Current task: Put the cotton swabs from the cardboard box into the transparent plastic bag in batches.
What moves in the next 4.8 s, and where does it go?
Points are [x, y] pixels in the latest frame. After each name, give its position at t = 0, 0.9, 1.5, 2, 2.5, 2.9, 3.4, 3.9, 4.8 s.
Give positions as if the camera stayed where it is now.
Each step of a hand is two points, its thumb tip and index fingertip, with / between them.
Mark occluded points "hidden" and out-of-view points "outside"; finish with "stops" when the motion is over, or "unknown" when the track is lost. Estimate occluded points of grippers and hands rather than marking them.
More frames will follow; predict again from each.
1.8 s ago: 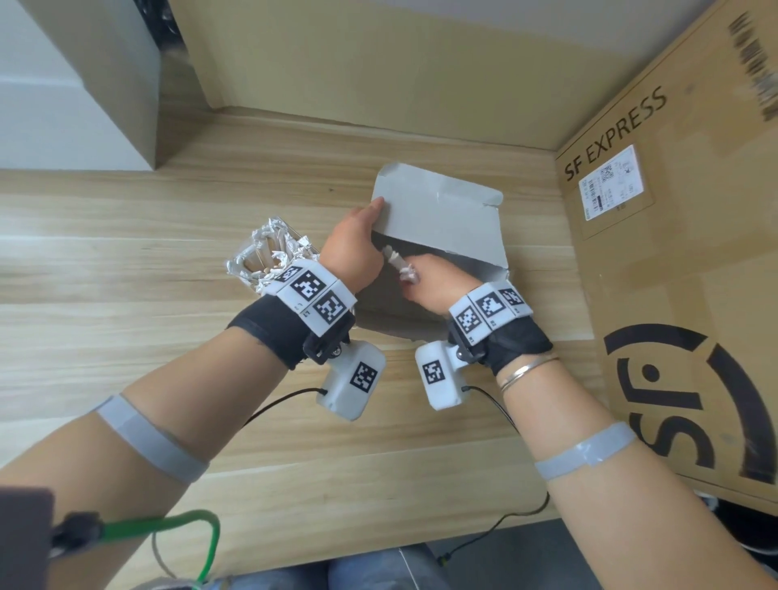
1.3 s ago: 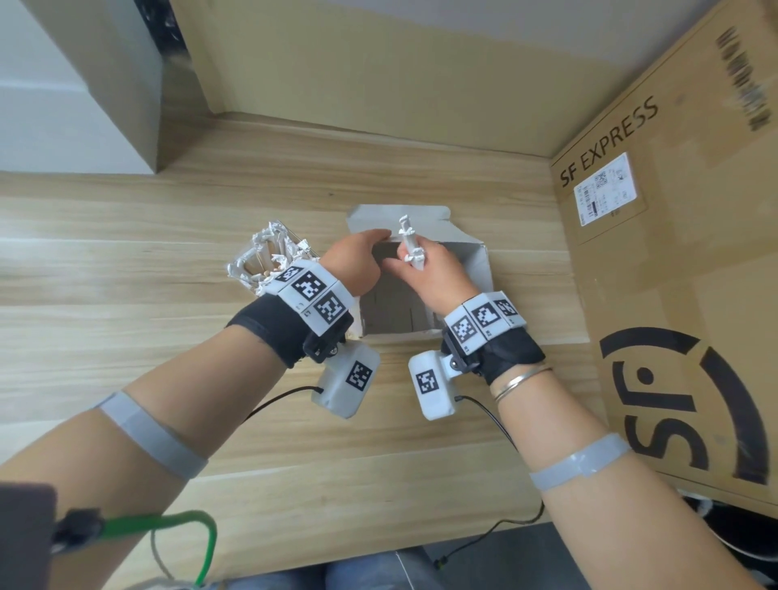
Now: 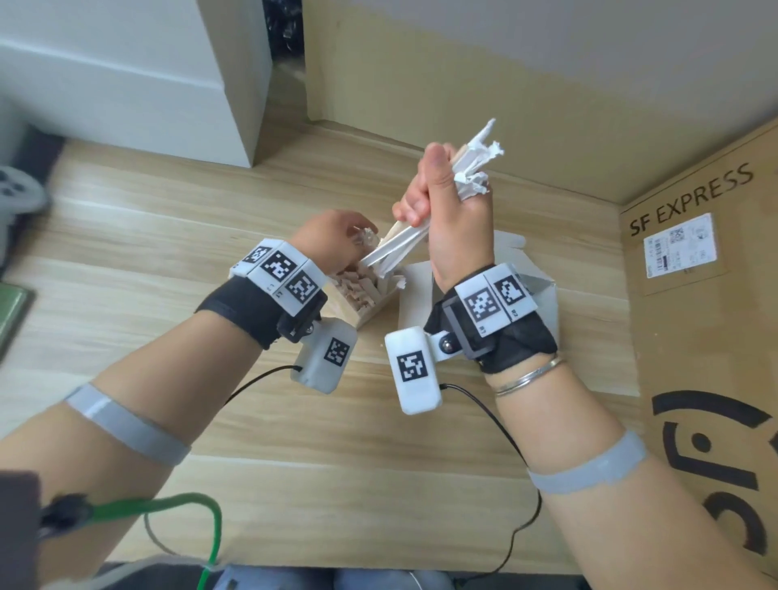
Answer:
transparent bag of cotton swabs: [360, 290] [363, 280] [368, 277] [365, 280] [365, 281] [373, 283] [432, 292] [432, 292] [380, 281]
bunch of wrapped cotton swabs: [435, 201] [416, 219] [388, 244] hidden hidden hidden hidden hidden hidden
left hand: [367, 242]/[376, 226] [375, 244]/[373, 228] [372, 244]/[368, 230] [372, 245]/[372, 224] [376, 247]/[369, 223] [379, 251]/[380, 227] [435, 242]/[444, 222] [458, 288]/[467, 253] [379, 231]/[366, 202]
right hand: [424, 148]/[431, 185] [387, 182]/[396, 213] [377, 234]/[381, 236] [361, 272]/[371, 262] [369, 275]/[378, 267] [378, 271]/[385, 267] [437, 261]/[440, 263] [493, 283]/[488, 283] [384, 290]/[380, 243]

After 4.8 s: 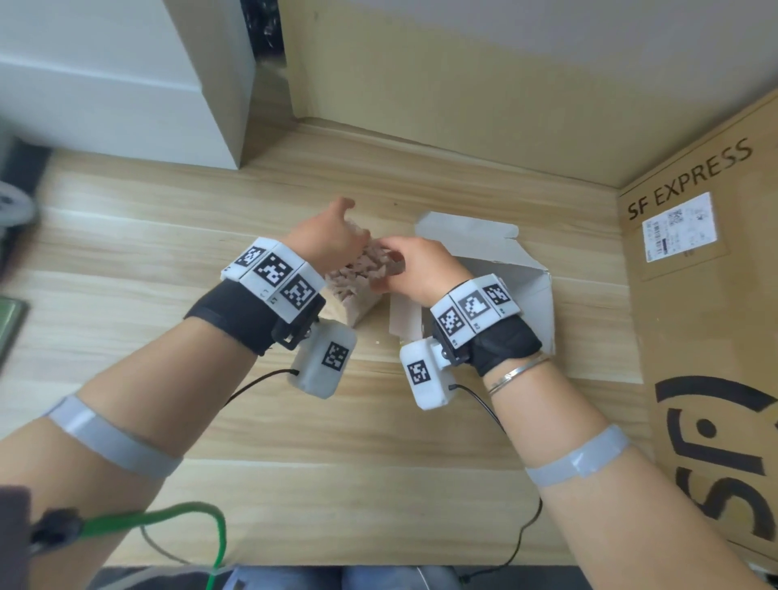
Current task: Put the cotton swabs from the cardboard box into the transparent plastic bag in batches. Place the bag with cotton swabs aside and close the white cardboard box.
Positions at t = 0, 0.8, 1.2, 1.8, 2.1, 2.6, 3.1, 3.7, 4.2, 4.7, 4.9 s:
white cardboard box: [480, 280] [480, 280] [480, 280] [480, 280] [480, 280] [480, 280] [480, 280] [468, 295] [456, 284] [465, 285] [463, 283]
transparent bag of cotton swabs: [360, 279] [332, 128] [337, 114] [339, 120] [344, 122] [332, 127] stops
left hand: [364, 227]/[351, 198] [316, 89]/[320, 113] [313, 72]/[323, 92] [319, 76]/[318, 81] [346, 83]/[333, 66] [422, 157]/[406, 127] [461, 241]/[449, 198] [402, 266]/[413, 222] [384, 252]/[387, 206] [434, 212]/[416, 180] [417, 252]/[417, 205]
right hand: [372, 286]/[368, 239] [372, 133]/[375, 117] [367, 108]/[361, 98] [374, 106]/[376, 103] [394, 117]/[383, 114] [462, 179]/[441, 174] [517, 246]/[499, 234] [520, 273]/[529, 241] [518, 276]/[552, 242] [518, 245]/[532, 228] [524, 245]/[537, 229]

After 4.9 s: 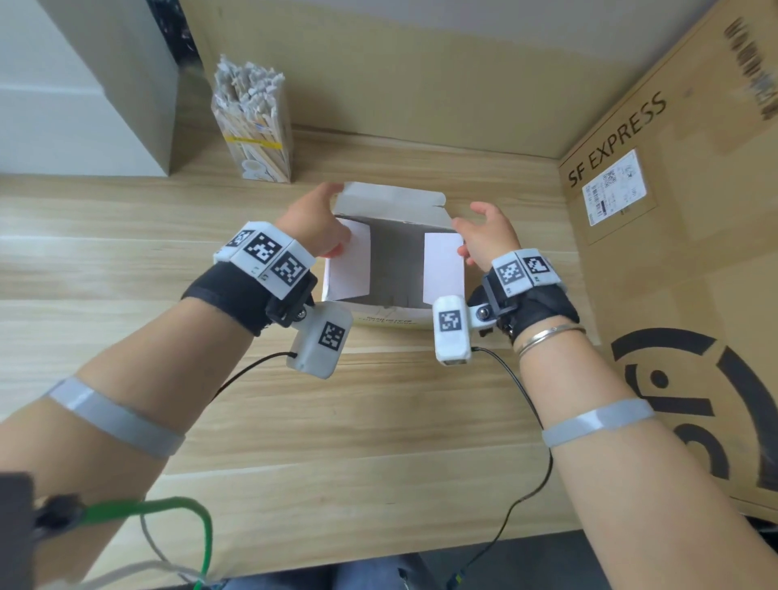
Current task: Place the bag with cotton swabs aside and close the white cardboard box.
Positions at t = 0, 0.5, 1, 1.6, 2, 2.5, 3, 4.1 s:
white cardboard box: [395, 260] [396, 250] [396, 268] [405, 270] [400, 269] [398, 266] [395, 201] [365, 143]
left hand: [347, 235]/[344, 190] [325, 158]/[332, 191] [377, 256]/[368, 210] [385, 306]/[415, 227] [398, 265]/[379, 208] [397, 272]/[363, 202] [386, 196]/[352, 140] [346, 134]/[332, 99]
right hand: [458, 219]/[471, 202] [460, 238]/[448, 219] [456, 232]/[440, 224] [430, 240]/[434, 222] [415, 257]/[450, 214] [415, 265]/[471, 208] [412, 191]/[462, 165] [396, 131]/[430, 111]

